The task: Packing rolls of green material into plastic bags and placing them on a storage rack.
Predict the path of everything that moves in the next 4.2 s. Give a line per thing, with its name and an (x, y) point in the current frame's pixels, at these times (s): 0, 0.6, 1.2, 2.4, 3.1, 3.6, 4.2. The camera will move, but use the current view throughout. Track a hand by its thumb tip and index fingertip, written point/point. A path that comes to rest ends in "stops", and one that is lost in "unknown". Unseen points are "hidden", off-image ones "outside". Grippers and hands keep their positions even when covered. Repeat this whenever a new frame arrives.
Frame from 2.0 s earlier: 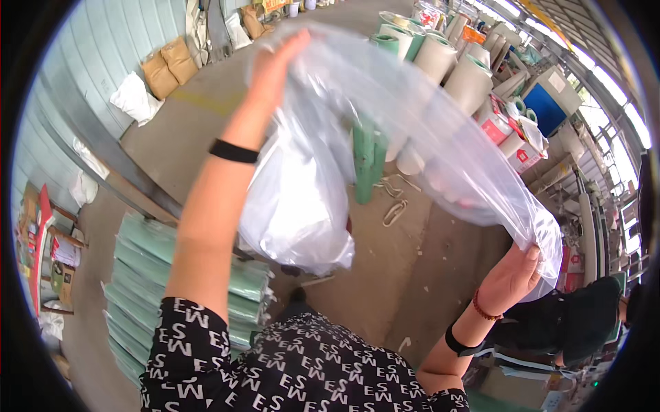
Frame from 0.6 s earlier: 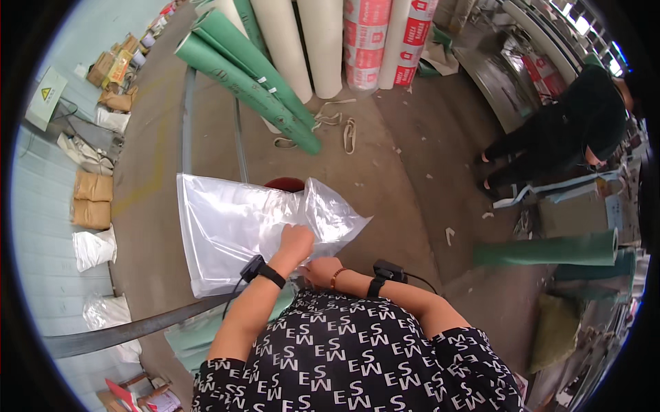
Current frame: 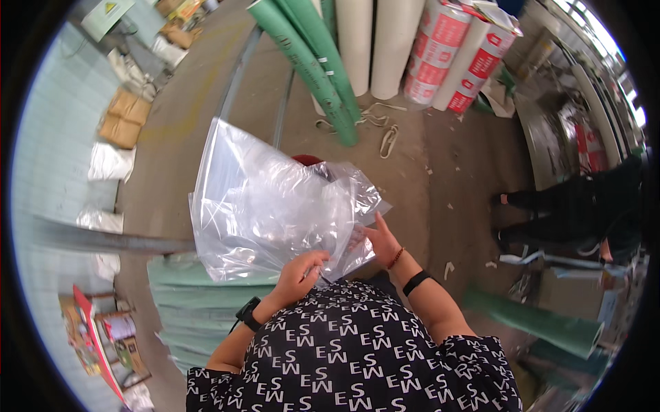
clear plastic sleeve bag: (320, 227) (359, 302) (371, 349) (516, 400) outside (513, 409) (555, 397)
green material roll: (536, 322) (536, 322) (536, 322) (536, 322) (566, 322) (538, 378) (508, 394)
left hand: (318, 271)/(320, 266) (361, 336)/(358, 332) (390, 383)/(392, 380) (526, 362)/(527, 353) (586, 343)/(598, 334) outside/(539, 406) (537, 393)/(551, 382)
right hand: (371, 219)/(348, 226) (410, 293)/(404, 296) (400, 390)/(402, 386) outside outside (546, 408)/(550, 404) (545, 408)/(540, 404)

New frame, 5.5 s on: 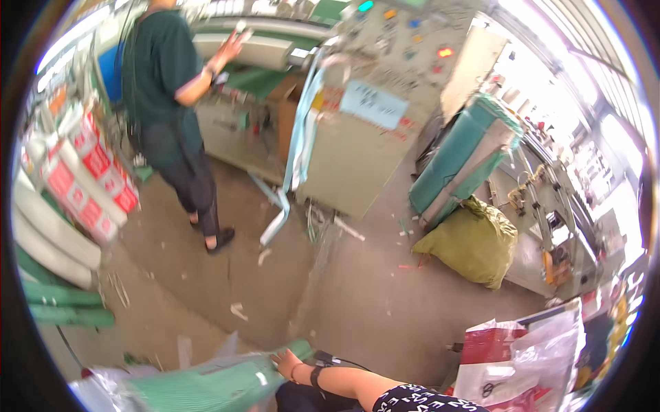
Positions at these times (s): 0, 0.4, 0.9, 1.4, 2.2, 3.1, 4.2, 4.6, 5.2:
clear plastic sleeve bag: (175, 386) (153, 360) (242, 352) (352, 396) hidden hidden hidden outside outside
green material roll: (211, 385) (188, 356) (340, 366) (387, 353) outside outside outside outside outside
left hand: (253, 395)/(249, 391) (249, 371)/(247, 374) (302, 382)/(301, 382) outside unknown
right hand: (288, 373)/(279, 364) (254, 347)/(255, 347) (351, 345)/(344, 347) (363, 341)/(356, 339) unknown

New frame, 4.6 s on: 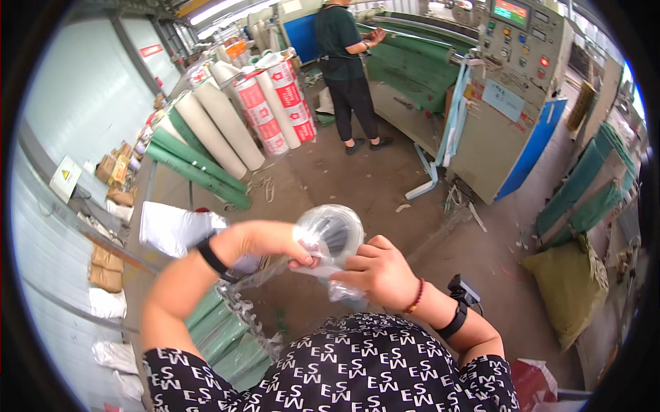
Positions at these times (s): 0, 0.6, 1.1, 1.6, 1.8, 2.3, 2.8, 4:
clear plastic sleeve bag: (328, 252) (342, 266) (337, 257) (345, 253) (347, 248) (349, 254) (340, 268) (315, 271)
green material roll: (330, 237) (339, 278) (340, 274) (351, 284) (352, 277) (352, 276) (337, 277) (312, 279)
left hand: (314, 261)/(316, 264) (333, 271)/(338, 266) (337, 260)/(340, 237) (350, 255)/(342, 217) (346, 246)/(340, 217) (346, 253)/(343, 237) (330, 249)/(331, 231) (303, 313)/(314, 310)
right hand: (354, 284)/(338, 278) (351, 246)/(346, 248) (347, 256)/(349, 232) (360, 251)/(361, 241) (358, 244)/(359, 234) (354, 248)/(360, 237) (353, 263)/(340, 237) (281, 251)/(278, 249)

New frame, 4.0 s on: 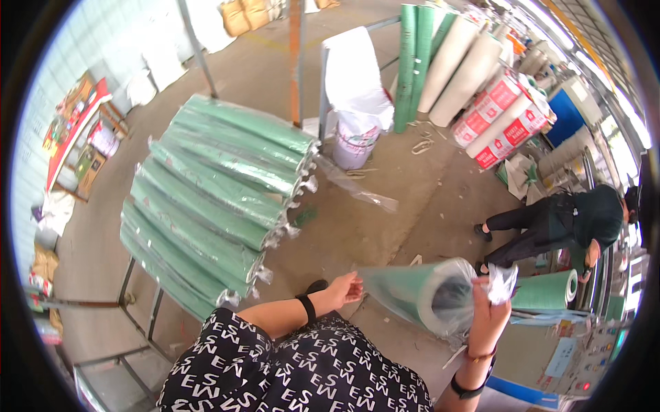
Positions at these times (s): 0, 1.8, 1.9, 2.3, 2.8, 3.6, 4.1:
clear plastic sleeve bag: (433, 297) (190, 261) (187, 263) (202, 272) (200, 272) (197, 260) (188, 261)
green material roll: (423, 296) (190, 261) (187, 263) (202, 272) (200, 272) (197, 260) (188, 261)
left hand: (357, 274)/(365, 283) (210, 288)/(206, 288) (205, 291)/(206, 295) (223, 307)/(229, 308) (235, 316)/(239, 320) (215, 276)/(197, 264) (205, 282)/(193, 273)
right hand: (477, 292)/(477, 287) (260, 291)/(259, 297) (257, 290)/(256, 296) (251, 293)/(253, 295) (241, 288)/(242, 291) (240, 298)/(240, 299) (260, 305)/(259, 304)

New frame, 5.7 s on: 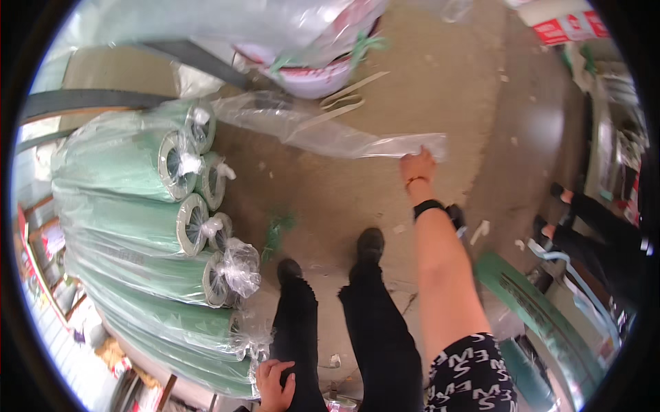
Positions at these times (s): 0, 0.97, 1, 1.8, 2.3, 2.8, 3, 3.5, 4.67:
green material roll with red print: (541, 319) (541, 319) (541, 319) (541, 319) (541, 319) (541, 319) (541, 319) (541, 319) (545, 340)
left hand: (295, 375)/(287, 363) outside unknown
right hand: (407, 161)/(410, 161) outside outside unknown

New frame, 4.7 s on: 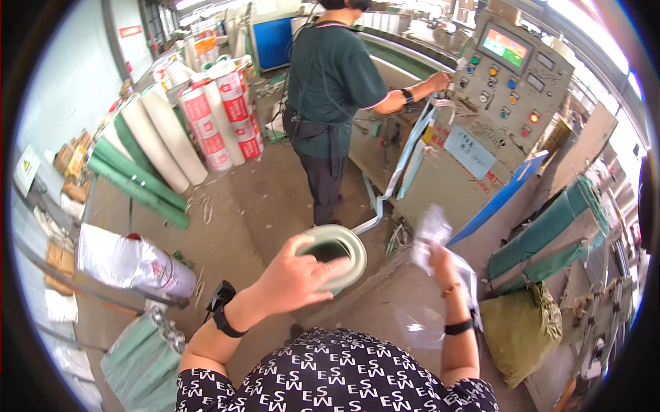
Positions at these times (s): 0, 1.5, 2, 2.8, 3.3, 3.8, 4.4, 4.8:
clear plastic sleeve bag: (443, 268) (333, 293) (316, 296) (245, 228) (284, 291) (349, 344) outside (294, 387)
green material roll with red print: (330, 260) (325, 303) (304, 324) (274, 273) (323, 314) (383, 338) outside outside
left hand: (326, 295)/(346, 262) (288, 350)/(283, 344) (299, 325)/(296, 319) (288, 292)/(288, 303) (334, 336)/(334, 335) (329, 357)/(329, 357) outside outside/(187, 358)
right hand: (432, 247)/(426, 250) (358, 314)/(352, 297) (332, 297)/(329, 291) (308, 279)/(309, 280) (390, 330)/(385, 329) (382, 317)/(375, 313) (428, 374)/(415, 355) outside/(367, 350)

